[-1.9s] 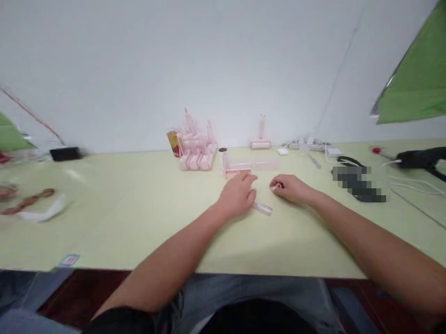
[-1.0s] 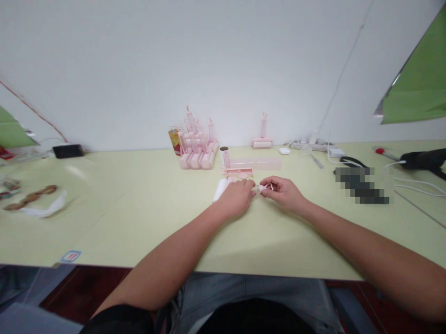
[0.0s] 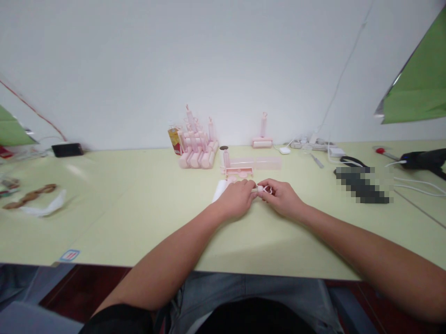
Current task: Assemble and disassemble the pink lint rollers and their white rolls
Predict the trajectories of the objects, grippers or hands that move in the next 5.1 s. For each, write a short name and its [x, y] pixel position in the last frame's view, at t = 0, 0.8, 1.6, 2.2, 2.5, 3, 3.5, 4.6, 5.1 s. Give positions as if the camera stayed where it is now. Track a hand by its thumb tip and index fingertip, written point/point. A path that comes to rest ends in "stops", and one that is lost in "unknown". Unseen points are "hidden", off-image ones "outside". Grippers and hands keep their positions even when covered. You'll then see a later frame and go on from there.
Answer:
pink lint roller with clear handle: [222, 189] [224, 202] [222, 202] [222, 201] [222, 198] [221, 197] [221, 197] [228, 203] [237, 183]
pink handle cap with hanging loop: [263, 189] [263, 193] [261, 196] [260, 198] [261, 198] [261, 197] [266, 193] [271, 191] [273, 184]
left hand: [257, 194]/[255, 190] [259, 200]/[254, 197] [259, 204]/[250, 203] [258, 206]/[251, 206] [258, 205]/[252, 205] [256, 204]/[252, 205] [255, 202]/[255, 204] [262, 197]/[262, 187] [227, 164]/[220, 158]
right hand: [259, 193]/[258, 189] [262, 199]/[255, 194] [259, 203]/[255, 196] [258, 204]/[257, 200] [259, 204]/[258, 201] [257, 201]/[256, 199] [254, 196]/[257, 199] [260, 194]/[265, 202] [270, 181]/[271, 187]

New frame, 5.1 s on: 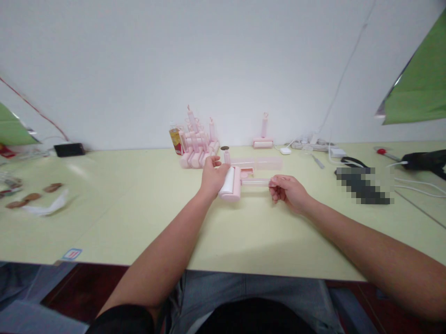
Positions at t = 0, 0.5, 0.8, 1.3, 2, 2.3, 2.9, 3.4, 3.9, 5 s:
pink lint roller with clear handle: [238, 183] [239, 171] [237, 162] [234, 162] [242, 162] [243, 163] [245, 163] [246, 163] [261, 179] [267, 185]
pink handle cap with hanging loop: [274, 184] [273, 176] [273, 187] [245, 200] [242, 205] [242, 205] [242, 205] [242, 206] [236, 216] [235, 216]
translucent roller cover: [270, 163] [270, 163] [270, 163] [270, 163] [275, 162] [276, 162] [295, 159] [322, 155] [288, 162] [279, 173]
left hand: [228, 164]/[221, 159] [224, 156]/[237, 159] [253, 173]/[257, 171] [240, 168]/[242, 169] [247, 172]/[246, 176] [248, 173]/[246, 176] [249, 174]/[249, 177] [250, 174]/[248, 178] [262, 189]/[260, 189] [263, 192]/[261, 195]
right hand: [271, 181]/[272, 187] [276, 175]/[274, 180] [267, 183]/[263, 182] [267, 178]/[267, 169] [273, 168]/[280, 156] [274, 167]/[282, 159] [293, 167]/[302, 158] [318, 161]/[334, 156] [284, 169]/[282, 163] [279, 176]/[273, 169]

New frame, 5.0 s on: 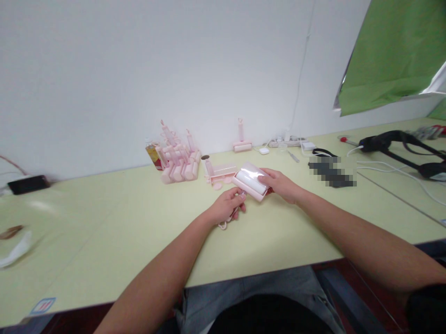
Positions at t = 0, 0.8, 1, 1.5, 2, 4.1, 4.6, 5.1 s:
pink lint roller with clear handle: [249, 188] [248, 189] [248, 190] [248, 190] [248, 182] [168, 149] [171, 152] [175, 145]
pink handle cap with hanging loop: [223, 225] [224, 225] [224, 225] [224, 225] [222, 208] [154, 116] [160, 124] [161, 124]
translucent roller cover: [254, 176] [252, 181] [252, 181] [252, 183] [254, 176] [170, 157] [173, 159] [174, 154]
left hand: [246, 196]/[245, 199] [247, 197]/[246, 200] [247, 197]/[246, 200] [247, 198]/[246, 200] [235, 185]/[245, 184] [165, 127]/[157, 129] [169, 136]/[161, 137] [168, 120]/[156, 114]
right hand: [258, 178]/[253, 172] [255, 186]/[248, 176] [255, 186]/[248, 176] [255, 189]/[247, 176] [258, 175]/[253, 177] [254, 181]/[248, 185] stops

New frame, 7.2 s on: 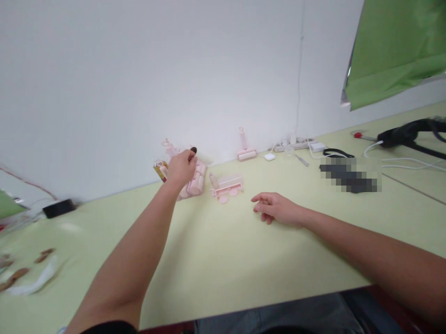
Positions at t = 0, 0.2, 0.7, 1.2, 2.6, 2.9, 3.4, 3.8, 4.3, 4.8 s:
white roll with cardboard core: [201, 157] [234, 180] [262, 201] [260, 208] [259, 218] [258, 219] [259, 219] stops
round pink roll end cap: [223, 199] [224, 201] [226, 205] hidden [238, 210] [235, 207] [242, 211] [244, 211] stops
left hand: [197, 161]/[196, 159] [226, 183]/[226, 183] [232, 207]/[228, 201] [232, 209]/[229, 211] [245, 208]/[242, 204] [241, 204]/[237, 204] [246, 209]/[243, 210] [247, 210]/[246, 206] stops
right hand: [256, 207]/[251, 203] [258, 206]/[256, 184] [258, 212]/[261, 204] [257, 218]/[260, 210] [256, 218]/[254, 211] [256, 220]/[255, 213] [256, 223]/[254, 216] stops

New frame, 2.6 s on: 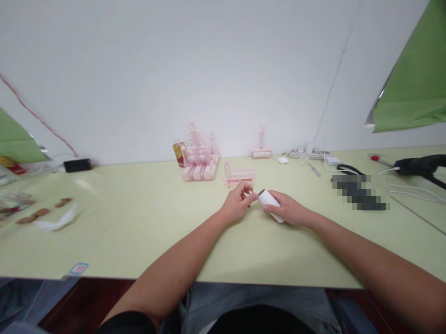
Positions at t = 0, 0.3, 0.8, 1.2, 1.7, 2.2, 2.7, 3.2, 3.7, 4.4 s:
round pink roll end cap: [250, 196] [249, 192] [254, 197] [256, 197] stops
left hand: [258, 195]/[254, 193] [254, 191]/[249, 191] [258, 196]/[253, 197] [259, 197]/[257, 195] [259, 198]/[259, 195] [259, 198]/[259, 194] [260, 198]/[260, 194] [260, 197]/[263, 198] [260, 197]/[263, 201] [260, 197]/[261, 202]

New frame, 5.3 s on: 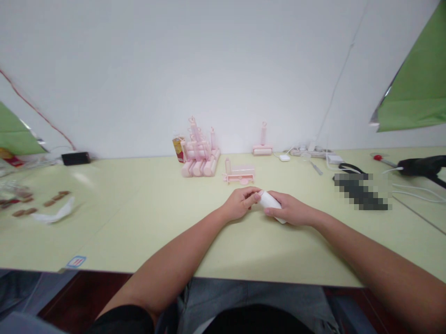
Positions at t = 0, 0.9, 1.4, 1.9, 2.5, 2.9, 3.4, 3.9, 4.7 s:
round pink roll end cap: [261, 195] [258, 193] [260, 194] [260, 195] [261, 190] [267, 188] stops
round pink roll end cap: [245, 182] [245, 182] [245, 182] [245, 182] [245, 182] [245, 182] [245, 182] [245, 184] [248, 192]
left hand: [261, 195]/[264, 196] [260, 193]/[262, 195] [260, 195]/[264, 194] [261, 195]/[264, 194] [250, 185]/[249, 171] [261, 209]/[265, 183] [251, 196]/[254, 185] [253, 195]/[247, 184] [252, 197]/[246, 196]
right hand: [266, 212]/[263, 203] [265, 212]/[262, 203] [266, 212]/[261, 202] [266, 212]/[261, 202] [266, 206]/[263, 198] [266, 202]/[266, 195] stops

